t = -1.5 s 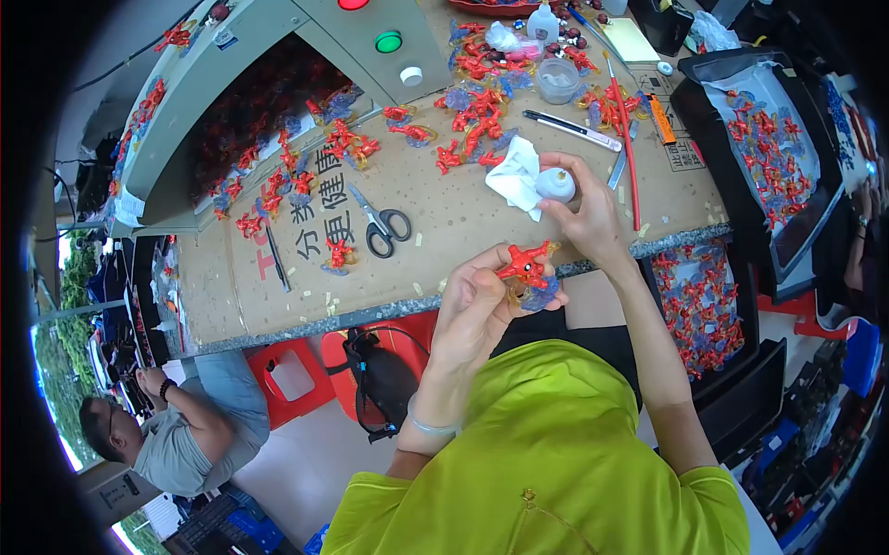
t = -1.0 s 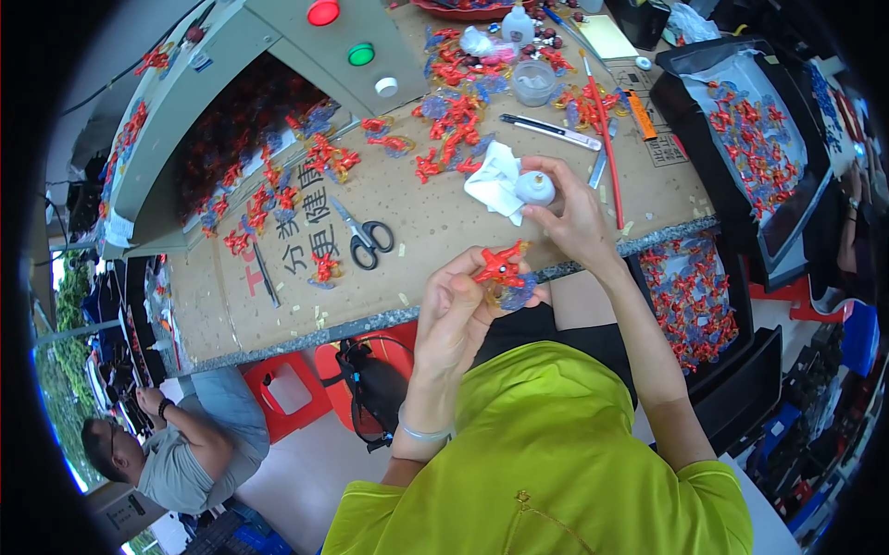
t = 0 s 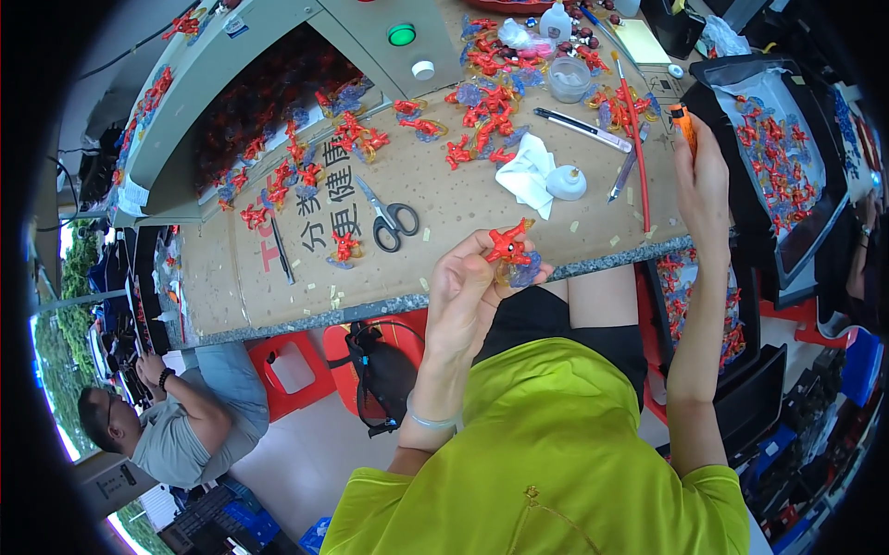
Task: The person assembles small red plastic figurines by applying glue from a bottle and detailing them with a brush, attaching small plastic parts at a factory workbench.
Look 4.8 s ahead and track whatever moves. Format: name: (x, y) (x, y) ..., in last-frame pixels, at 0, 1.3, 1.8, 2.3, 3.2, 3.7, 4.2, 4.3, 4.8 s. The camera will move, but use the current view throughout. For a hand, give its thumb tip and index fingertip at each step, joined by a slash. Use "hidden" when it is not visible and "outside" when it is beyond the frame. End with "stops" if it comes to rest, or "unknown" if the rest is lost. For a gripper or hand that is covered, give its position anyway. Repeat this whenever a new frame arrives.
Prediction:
red figurine with translucent blue base: (513, 255) hidden (503, 255) (504, 252) (521, 247) (550, 242) stops
white glue bottle with yellow tip: (565, 182) (565, 182) (565, 182) (565, 182) (603, 348) (628, 295) (643, 293) (639, 294) (632, 293)
orange lighter: (685, 128) (598, 187) (597, 188) (679, 150) (688, 160) stops
right hand: (683, 135)/(686, 120) (602, 162)/(599, 213) (599, 163)/(598, 215) (685, 168)/(695, 141) (603, 346)/(580, 311) (603, 321)/(619, 276) (618, 310)/(631, 276) (614, 312)/(627, 277) (605, 312)/(622, 275)

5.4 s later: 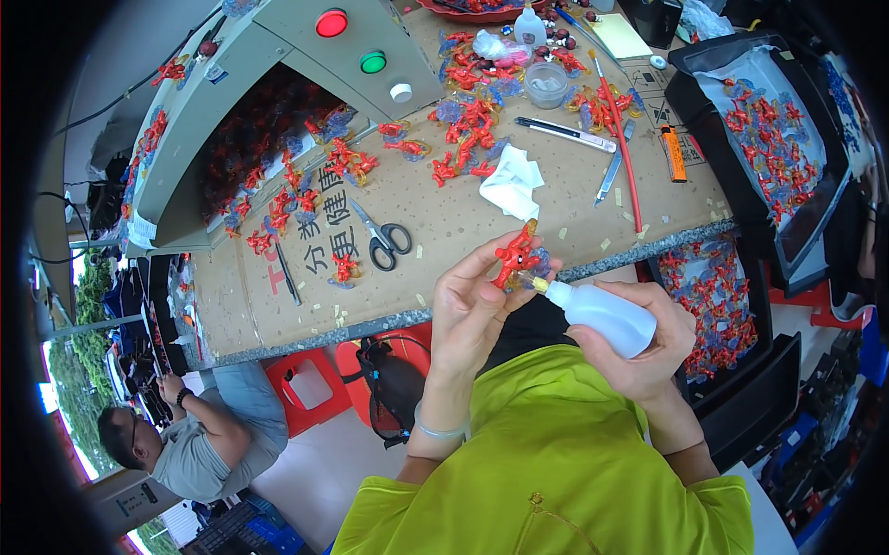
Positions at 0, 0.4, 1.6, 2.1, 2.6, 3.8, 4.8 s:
red figurine with translucent blue base: (521, 261) (521, 262) (510, 277) (533, 281) (539, 277) (550, 303) (552, 302)
white glue bottle with yellow tip: (603, 315) (602, 316) (557, 194) stops
left hand: (495, 285)/(521, 231) (495, 285)/(519, 231) (465, 287)/(518, 254) (520, 267)/(536, 264) (533, 277)/(525, 258) (566, 309)/(555, 312) (570, 311)/(558, 309)
right hand: (577, 333)/(605, 292) (573, 332)/(603, 288) (560, 207)/(560, 178) (554, 288)/(554, 261) (563, 281)/(556, 277) (598, 289)/(586, 289) (587, 288)/(584, 292)

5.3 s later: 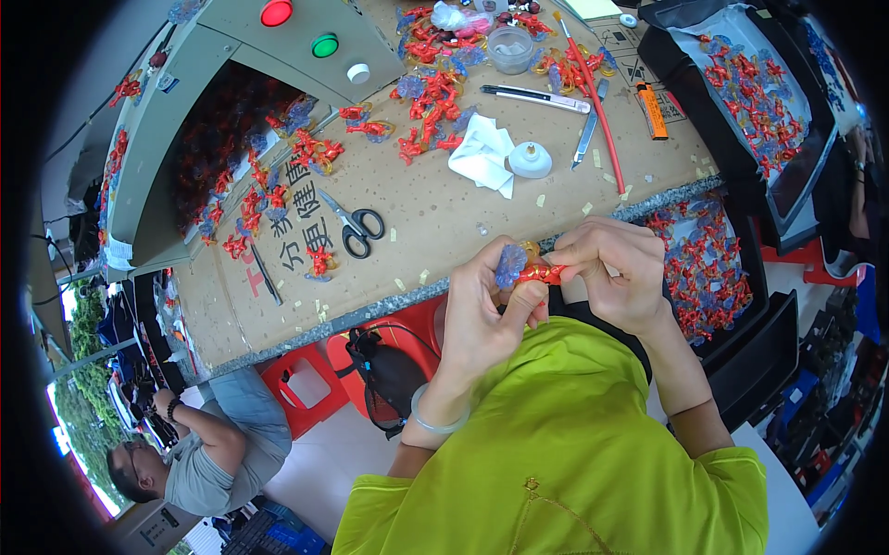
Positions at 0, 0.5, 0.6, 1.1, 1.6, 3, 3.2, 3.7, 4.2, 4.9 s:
red figurine with translucent blue base: (529, 271) (532, 270) (533, 270) (542, 263) (543, 261) (556, 278) (546, 239) (545, 240) (543, 259) (541, 246)
left hand: (549, 277)/(537, 277) (548, 277)/(537, 279) (548, 276)/(538, 277) (554, 267)/(555, 275) (556, 266)/(557, 273) (527, 288)/(579, 243) (565, 290)/(542, 201) (544, 255)/(528, 200) (542, 260)/(541, 249) (541, 256)/(541, 234)
right hand: (568, 255)/(563, 256) (568, 254)/(563, 256) (567, 255)/(565, 255) (569, 250)/(569, 248) (569, 249)/(571, 241) (592, 250)/(575, 238) (586, 234)/(579, 205) (577, 237)/(582, 227) (576, 249)/(575, 243) (575, 239)/(573, 232)

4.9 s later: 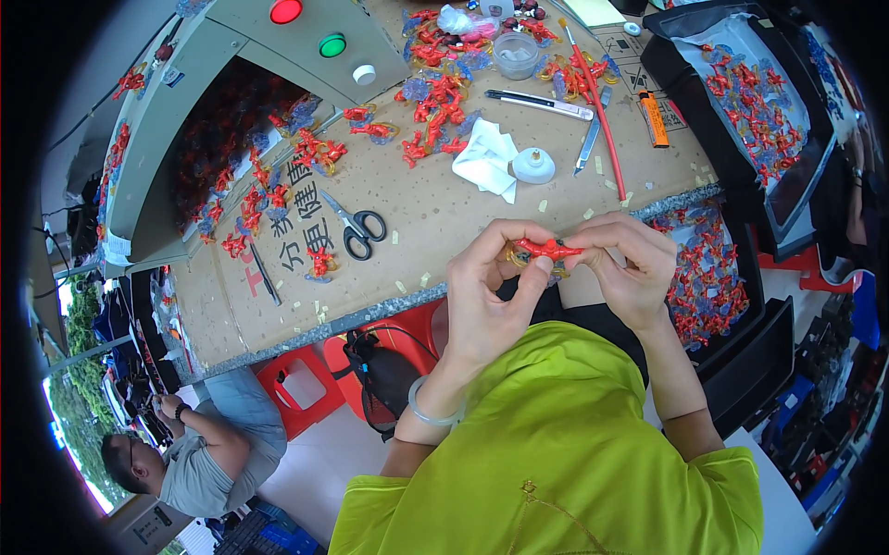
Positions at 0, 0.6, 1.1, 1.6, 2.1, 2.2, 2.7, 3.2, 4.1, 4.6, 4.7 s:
red figurine with translucent blue base: (545, 251) (530, 244) (526, 239) (516, 238) (507, 237) (507, 237) (521, 240) stops
red-handled paintbrush: (600, 110) (600, 110) (693, 144) (762, 216) (711, 162) (704, 160) (674, 253) (691, 267) (696, 269) (707, 301) (715, 290)
left hand: (544, 261)/(544, 239) (533, 258)/(516, 215) (530, 252)/(512, 210) (523, 251)/(504, 211) (507, 246)/(498, 209) (508, 248)/(498, 210) (525, 258)/(509, 207) (522, 258)/(505, 209) (525, 254)/(508, 205) (524, 259)/(510, 210) (522, 257)/(503, 208)
right hand: (578, 244)/(576, 237) (616, 158)/(625, 139) (644, 190)/(645, 141) (743, 262)/(722, 148) (679, 157)/(669, 151) (663, 155)/(655, 147) (630, 253)/(616, 244) (653, 249)/(646, 240) (681, 308)/(634, 235) (621, 301)/(634, 271) (610, 270)/(625, 250)

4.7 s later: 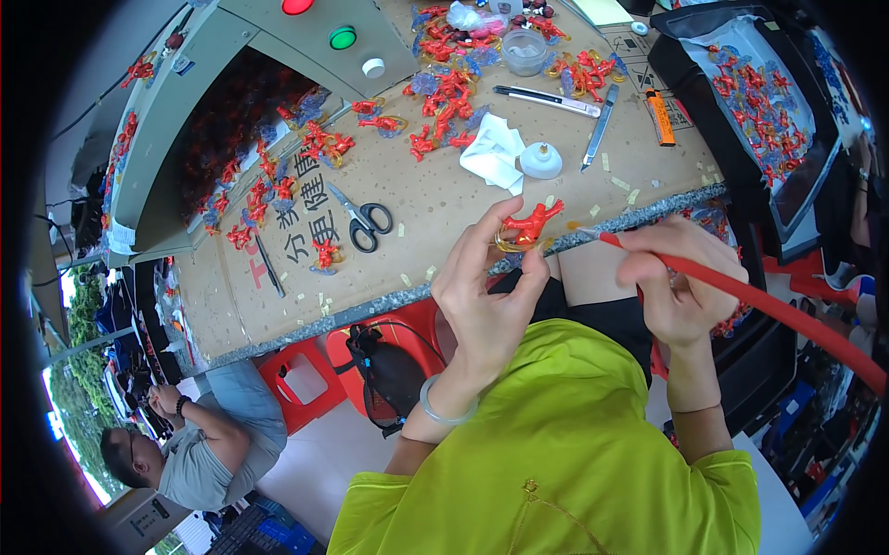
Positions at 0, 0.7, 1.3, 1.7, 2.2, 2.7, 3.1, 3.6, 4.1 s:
red figurine with translucent blue base: (528, 232) (557, 254) (556, 253) (552, 244) (561, 249) (574, 227) (547, 236) stops
red-handled paintbrush: (722, 282) (656, 240) (656, 241) (676, 248) (657, 255) (686, 244) (666, 249) (643, 249) (648, 242)
left hand: (529, 250)/(512, 201) (570, 270)/(539, 206) (562, 271)/(535, 213) (551, 257)/(525, 206) (544, 249)/(547, 226) (548, 245)/(567, 209) (549, 249)/(535, 207) (548, 248)/(550, 223) (544, 250)/(543, 215)
right hand: (618, 263)/(633, 243) (577, 224)/(604, 213) (574, 225)/(604, 215) (602, 220)/(639, 219) (590, 227)/(629, 228) (603, 208)/(648, 209) (590, 212)/(626, 208) (601, 219)/(620, 234) (592, 228)/(625, 232)

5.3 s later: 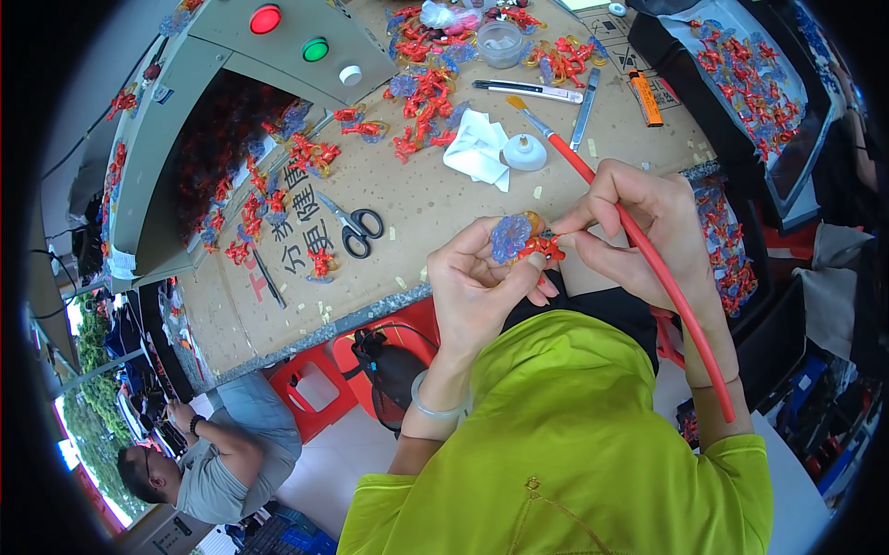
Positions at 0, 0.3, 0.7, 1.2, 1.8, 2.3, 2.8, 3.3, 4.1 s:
red figurine with translucent blue base: (528, 241) (525, 250) (559, 359) (607, 551) (662, 553) (679, 554) (678, 545) (690, 521) (663, 443)
red-handled paintbrush: (640, 239) (634, 249) (676, 350) (674, 518) (725, 522) (742, 539) (745, 525) (757, 487) (734, 415)
left hand: (538, 257)/(535, 227) (537, 264)/(534, 235) (564, 361)/(564, 328) (609, 521)/(620, 526) (662, 542)/(675, 521) (682, 533)/(692, 524) (677, 524)/(690, 516) (683, 506)/(715, 486) (655, 442)/(676, 413)
right hand: (579, 238)/(620, 235) (578, 240)/(612, 238) (638, 350)/(672, 365) (648, 548)/(665, 553) (697, 542)/outside (707, 553)/outside (709, 544)/outside (723, 514)/(732, 534) (703, 448)/(726, 476)

